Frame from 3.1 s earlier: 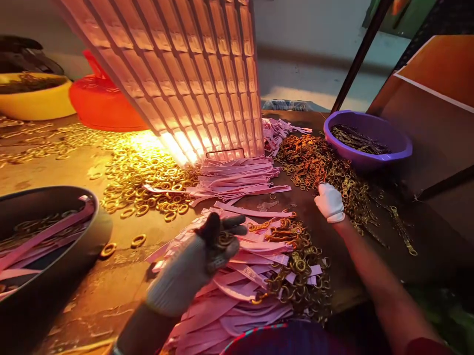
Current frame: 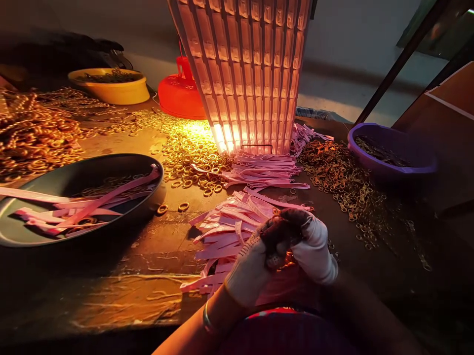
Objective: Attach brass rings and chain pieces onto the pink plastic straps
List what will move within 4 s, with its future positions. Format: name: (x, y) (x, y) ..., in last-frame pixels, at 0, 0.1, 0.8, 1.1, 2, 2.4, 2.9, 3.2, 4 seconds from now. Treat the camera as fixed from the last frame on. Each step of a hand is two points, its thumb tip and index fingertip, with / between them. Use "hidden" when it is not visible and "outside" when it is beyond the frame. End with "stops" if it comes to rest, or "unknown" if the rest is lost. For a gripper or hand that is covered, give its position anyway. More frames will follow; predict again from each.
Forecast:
pink plastic strap: hidden hidden (299, 182) (292, 186) (274, 198) (272, 207) hidden hidden hidden
left hand: (283, 231)/(277, 233) (280, 230)/(275, 236) (291, 197)/(285, 207) unknown
right hand: (284, 232)/(279, 217) (287, 238)/(275, 225) (295, 215)/(293, 218) (305, 205)/(299, 201) (297, 217)/(293, 221) (294, 235)/(291, 232) (303, 236)/(301, 231) (333, 191)/(329, 192) (289, 224)/(282, 203)

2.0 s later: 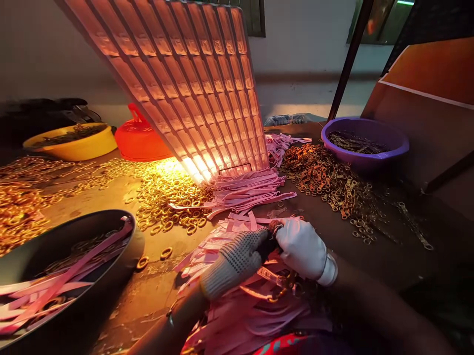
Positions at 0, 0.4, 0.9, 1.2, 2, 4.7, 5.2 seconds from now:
pink plastic strap: (253, 223) (252, 234) hidden hidden hidden hidden hidden
pink plastic strap: hidden hidden hidden hidden hidden (293, 192) (248, 233)
left hand: (274, 244)/(272, 250) (267, 255)/(269, 267) (235, 249)/(238, 245) (228, 226)/(239, 230) (264, 242)/(271, 229) (294, 180)/(294, 186) (258, 264)/(256, 280)
right hand: (284, 234)/(281, 240) (283, 256)/(281, 253) (294, 253)/(292, 248) (319, 194)/(316, 195) (273, 247)/(261, 227) (310, 211)/(303, 205) (282, 260)/(277, 268)

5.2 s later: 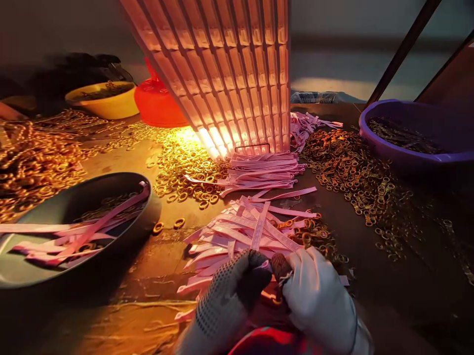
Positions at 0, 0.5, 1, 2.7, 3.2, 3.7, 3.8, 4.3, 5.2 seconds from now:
pink plastic strap: (260, 227) (259, 239) (249, 237) hidden hidden hidden hidden hidden hidden
brass chain piece: hidden hidden hidden hidden hidden (319, 223) (308, 261) (295, 279) hidden
left hand: (267, 266)/(263, 282) (259, 290)/(255, 304) (258, 286)/(270, 282) (239, 236)/(242, 224) (253, 233)/(266, 224) (266, 261)/(279, 232) (285, 273)/(294, 244) (289, 268)/(282, 250) (314, 186)/(313, 185)
right hand: (296, 269)/(287, 276) (276, 283)/(279, 299) (287, 268)/(283, 275) (315, 244)/(315, 238) unknown

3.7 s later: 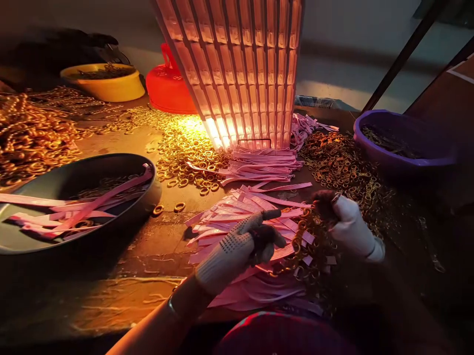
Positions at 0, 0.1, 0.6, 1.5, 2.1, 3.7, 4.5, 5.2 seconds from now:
brass chain piece: (314, 207) (304, 234) (292, 249) hidden hidden hidden hidden hidden
brass chain piece: hidden hidden hidden hidden hidden hidden (299, 227) (283, 255)
handful of brass rings: hidden hidden hidden hidden hidden (225, 226) (256, 241) hidden
left hand: (268, 235)/(279, 214) (284, 243)/(292, 223) (289, 236)/(282, 226) (310, 181)/(309, 181) (307, 188)/(299, 199) (227, 198)/(243, 204) (261, 221)/(261, 213) (285, 269)/(287, 246)
right hand: (320, 208)/(314, 198) (296, 244)/(277, 230) (293, 254)/(292, 252) (333, 201)/(327, 195) (316, 209)/(307, 201) (325, 179)/(326, 180) (310, 215)/(299, 201) (285, 260)/(280, 236)

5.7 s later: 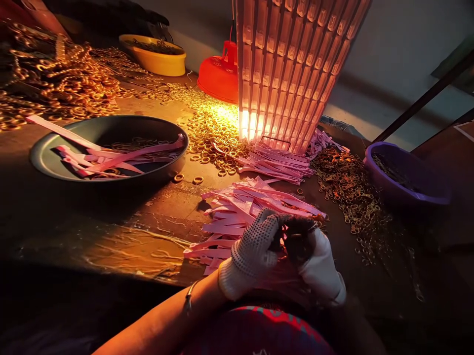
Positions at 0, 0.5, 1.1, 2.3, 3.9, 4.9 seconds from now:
pink plastic strap: hidden hidden hidden (215, 136) (264, 192) hidden
left hand: (282, 242)/(295, 223) (256, 224)/(268, 213) (270, 222)/(271, 215) (193, 171)/(198, 169) (279, 225)/(276, 235) (267, 185)/(273, 193)

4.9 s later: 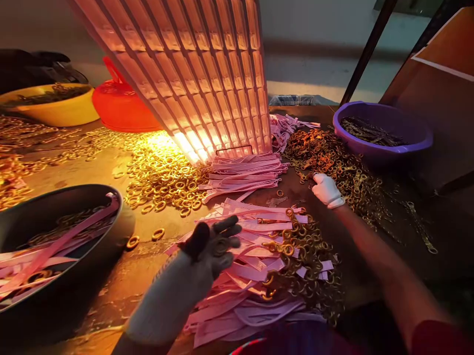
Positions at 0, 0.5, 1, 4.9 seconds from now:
brass chain piece: hidden (301, 176) (267, 266) hidden
handful of brass rings: (221, 245) hidden hidden (229, 216)
left hand: (218, 225)/(235, 224) (243, 233)/(246, 232) (266, 250)/(263, 255) (217, 190)/(245, 200)
right hand: (310, 182)/(308, 181) (302, 177)/(300, 177) (276, 246)/(279, 252) (306, 168)/(302, 170)

